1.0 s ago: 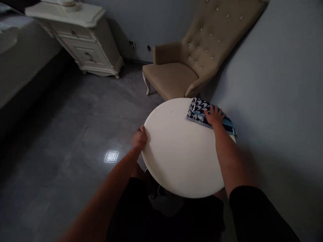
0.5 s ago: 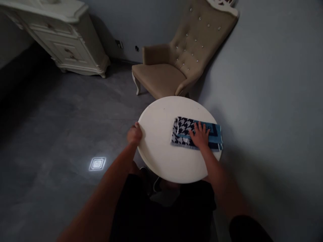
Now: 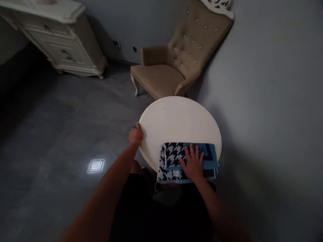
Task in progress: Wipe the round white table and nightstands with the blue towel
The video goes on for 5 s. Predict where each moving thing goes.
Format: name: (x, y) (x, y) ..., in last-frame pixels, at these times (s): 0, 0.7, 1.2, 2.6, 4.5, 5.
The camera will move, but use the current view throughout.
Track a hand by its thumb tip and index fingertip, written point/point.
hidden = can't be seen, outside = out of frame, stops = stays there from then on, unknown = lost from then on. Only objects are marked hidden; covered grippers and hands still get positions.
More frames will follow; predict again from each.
blue houndstooth towel: (188, 162) (191, 108) (187, 125) (183, 106) (170, 115) (171, 158)
right hand: (180, 158)/(184, 145) (185, 101)/(190, 98) (180, 122)/(184, 115) (172, 101)/(179, 97) (159, 110)/(166, 105) (154, 157)/(161, 144)

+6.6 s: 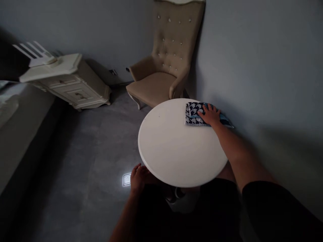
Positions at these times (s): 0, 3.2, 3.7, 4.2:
blue houndstooth towel: (207, 116) (33, 85) (25, 50) (19, 28)
right hand: (198, 111)/(203, 105) (34, 73)/(42, 77) unknown

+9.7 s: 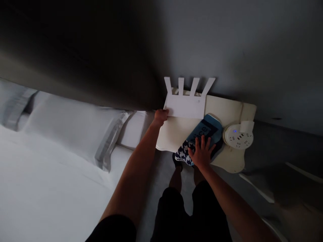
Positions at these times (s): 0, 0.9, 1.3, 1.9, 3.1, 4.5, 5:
blue houndstooth towel: (200, 140) (165, 135) (199, 118) (178, 128) (175, 141) (139, 144) (167, 110)
white four-antenna router: hidden (180, 100) (185, 91) (179, 89) (189, 112) (180, 107) (180, 107)
right hand: (189, 148)/(196, 138) (158, 143)/(157, 131) (187, 116)/(194, 108) (168, 132)/(170, 120) (174, 156)/(169, 151) (149, 143)/(144, 138) (174, 118)/(168, 117)

